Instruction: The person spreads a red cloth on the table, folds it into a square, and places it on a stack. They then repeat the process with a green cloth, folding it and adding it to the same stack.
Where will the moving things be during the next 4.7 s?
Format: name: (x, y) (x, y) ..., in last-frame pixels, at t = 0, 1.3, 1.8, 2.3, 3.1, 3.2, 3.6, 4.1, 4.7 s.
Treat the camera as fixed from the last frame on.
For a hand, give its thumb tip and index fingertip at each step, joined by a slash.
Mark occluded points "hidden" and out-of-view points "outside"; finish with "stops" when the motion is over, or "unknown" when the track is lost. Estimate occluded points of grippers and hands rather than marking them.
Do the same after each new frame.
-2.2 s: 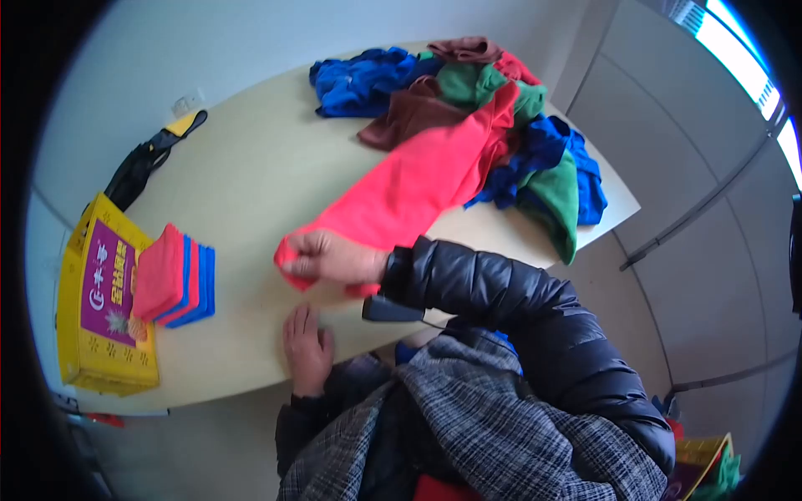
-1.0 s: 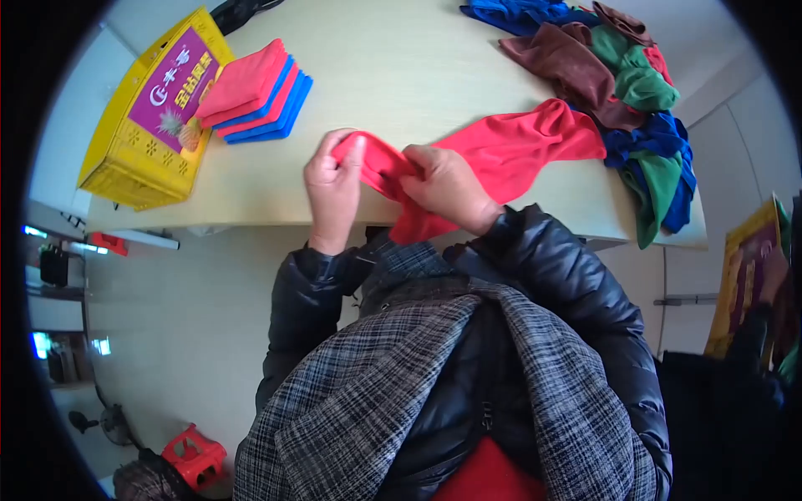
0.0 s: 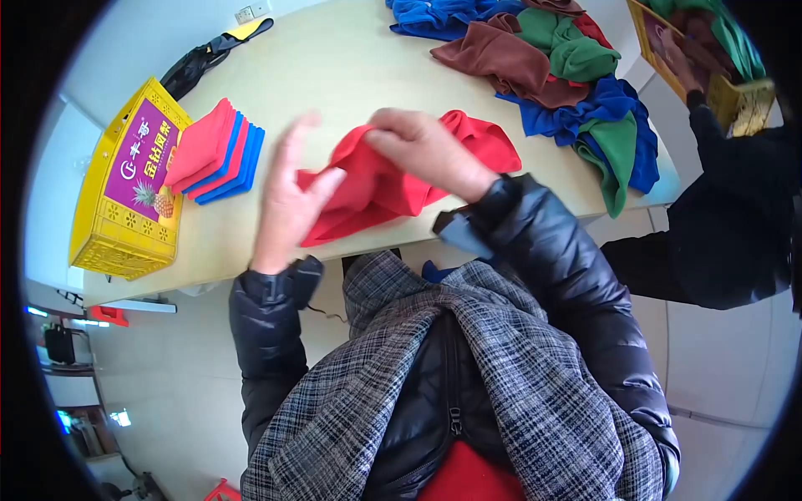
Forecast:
red cloth: (382, 182) (363, 169) (367, 177) (385, 132) (405, 175) (404, 177) (406, 173) (385, 126) (381, 197)
left hand: (328, 154)/(319, 128) (158, 200)/(160, 194) (169, 195)/(172, 190) (159, 125)/(162, 121) (203, 235)/(208, 230) (205, 235)/(210, 230) (205, 218)/(209, 219) (159, 185)/(165, 177) (186, 226)/(191, 219)
right hand: (368, 139)/(367, 138) (496, 147)/(496, 144) (527, 140)/(527, 137) (590, 86)/(588, 81) (582, 177)/(580, 172) (582, 180)/(579, 175) (587, 169)/(581, 166) (626, 111)/(617, 102) (586, 165)/(576, 164)

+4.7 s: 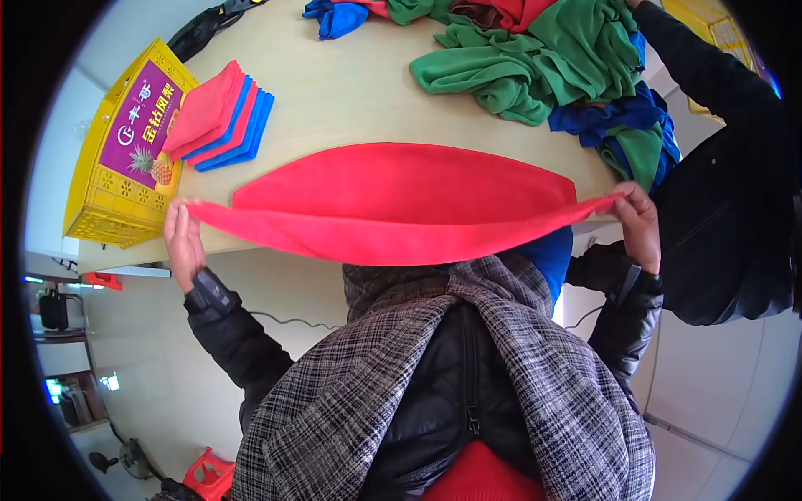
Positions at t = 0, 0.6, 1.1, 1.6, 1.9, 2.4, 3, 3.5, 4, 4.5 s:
red cloth: (401, 203) (446, 52) (404, 168) (403, 158) (404, 185) (418, 179) (423, 198) (422, 202) (414, 205) (405, 162)
left hand: (179, 207)/(185, 199) (115, 127)/(124, 111) (200, 222)/(206, 220) (176, 199)/(183, 196) (201, 236)/(206, 234) (361, 146)/(363, 152) (420, 137)/(422, 120) (422, 139)/(422, 117) (420, 126)/(414, 107) (405, 245)/(409, 234)
right hand: (621, 196)/(611, 193) (725, 125)/(718, 107) (609, 213)/(604, 211) (628, 203)/(624, 195) (595, 231)/(590, 227) (483, 166)/(477, 157) (442, 152)/(435, 126) (437, 159)/(425, 122) (428, 146)/(415, 126) (418, 74)/(413, 61)

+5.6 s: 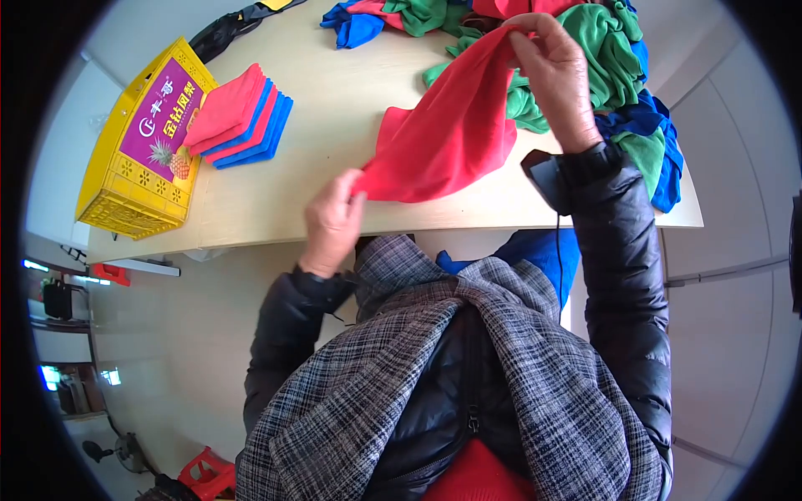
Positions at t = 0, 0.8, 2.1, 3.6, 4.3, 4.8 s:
red cloth: (445, 132) (411, 94) (382, 118) (388, 155) stops
green cloth: (524, 106) (524, 106) (524, 106) (524, 106) (663, 74) (646, 104)
left hand: (362, 194)/(358, 174) (227, 63)/(236, 33) (262, 105)/(262, 98) (332, 221)/(328, 214) (338, 206)/(335, 202) (338, 213)/(332, 207)
right hand: (515, 35)/(508, 25) (572, 5)/(570, 7) (391, 188)/(379, 177) (494, 101)/(489, 81) (691, 84)/(699, 81) (595, 92)/(597, 76)

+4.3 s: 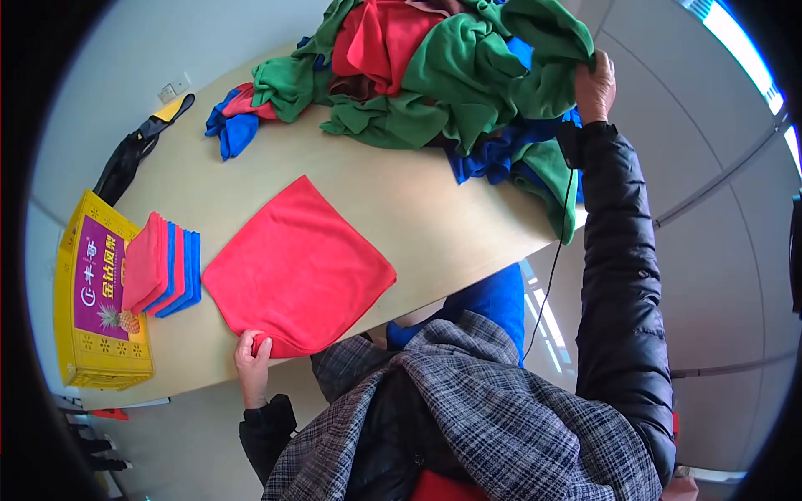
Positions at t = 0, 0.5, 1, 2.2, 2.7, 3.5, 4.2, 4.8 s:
red cloth: (297, 269) (292, 276) (288, 281) (332, 245) (331, 261) stops
green cloth: (545, 63) (539, 103) (543, 109) stops
left hand: (267, 340)/(263, 337) (269, 347)/(262, 343) (251, 367)/(249, 361) (240, 208)/(234, 206) (319, 317)/(306, 289) (319, 348)/(297, 318) (319, 289)/(306, 257) (303, 253)/(286, 224)
right hand: (580, 60)/(588, 51) (473, 122)/(471, 102) (318, 189)/(314, 173) (384, 152)/(386, 150) (343, 320)/(330, 285) (421, 311)/(411, 288) (344, 286)/(344, 245) (322, 243)/(325, 205)

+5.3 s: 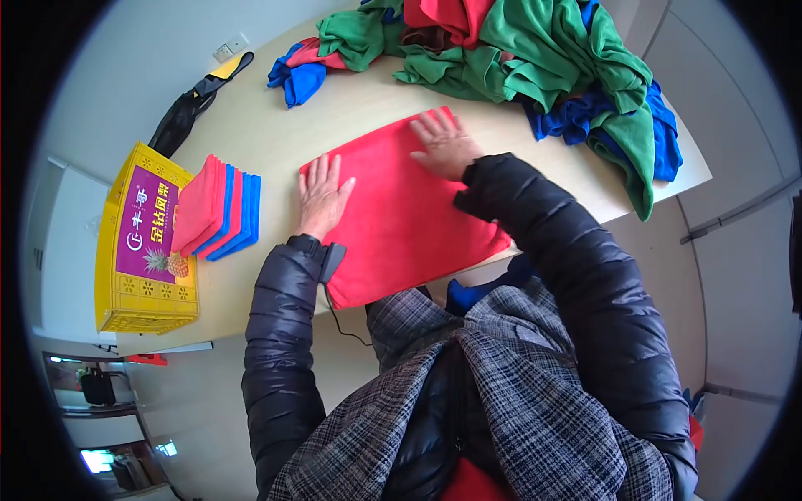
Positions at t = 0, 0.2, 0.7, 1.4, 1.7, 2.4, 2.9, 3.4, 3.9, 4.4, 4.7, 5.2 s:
left hand: (350, 182)/(333, 158) (370, 168)/(359, 144) (330, 169)/(314, 154) (385, 252)/(366, 222) (355, 265)/(336, 238) (421, 283)/(401, 245) (380, 298)/(348, 264) (377, 264)/(351, 231) (357, 263)/(328, 236) (482, 289)/(485, 274) (494, 290)/(498, 281) (376, 264)/(351, 233)
right hand: (412, 155)/(416, 122) (379, 160)/(382, 130) (425, 133)/(432, 109) (416, 246)/(416, 207) (465, 227)/(467, 191) (406, 267)/(403, 224) (471, 232)/(471, 197) (429, 226)/(431, 189) (462, 207)/(469, 175) (439, 182)/(436, 175) (433, 204)/(433, 194) (456, 213)/(457, 189)

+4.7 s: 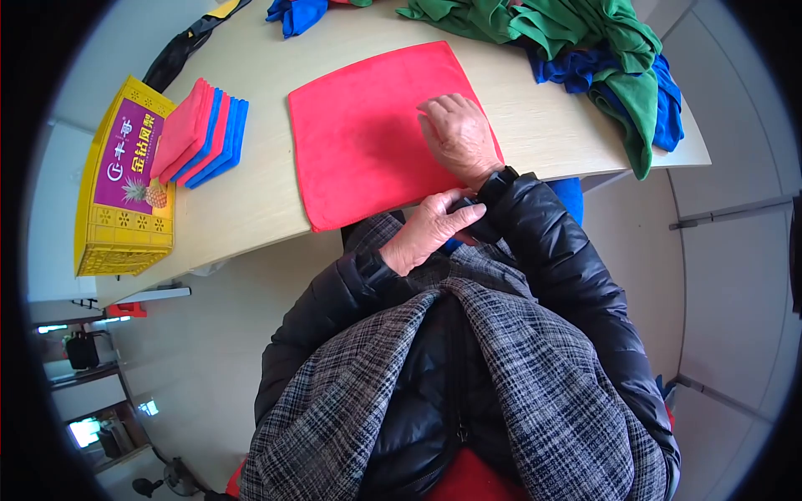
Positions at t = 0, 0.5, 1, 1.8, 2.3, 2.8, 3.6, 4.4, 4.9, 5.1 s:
left hand: (483, 207)/(487, 203) (358, 176)/(335, 142) (345, 209)/(325, 170) (287, 194)/(279, 193) (300, 125)/(297, 126) (300, 173)/(279, 157) (305, 179)/(288, 160) (363, 194)/(361, 185) (356, 196)/(352, 186) (357, 193)/(352, 185)
right hand: (425, 116)/(426, 107) (448, 132)/(451, 110) (461, 149)/(466, 110) (481, 151)/(476, 145) (446, 76)/(453, 78) (469, 121)/(476, 103) (494, 146)/(494, 131) (409, 192)/(399, 177) (476, 175)/(472, 162) (496, 164)/(496, 152)

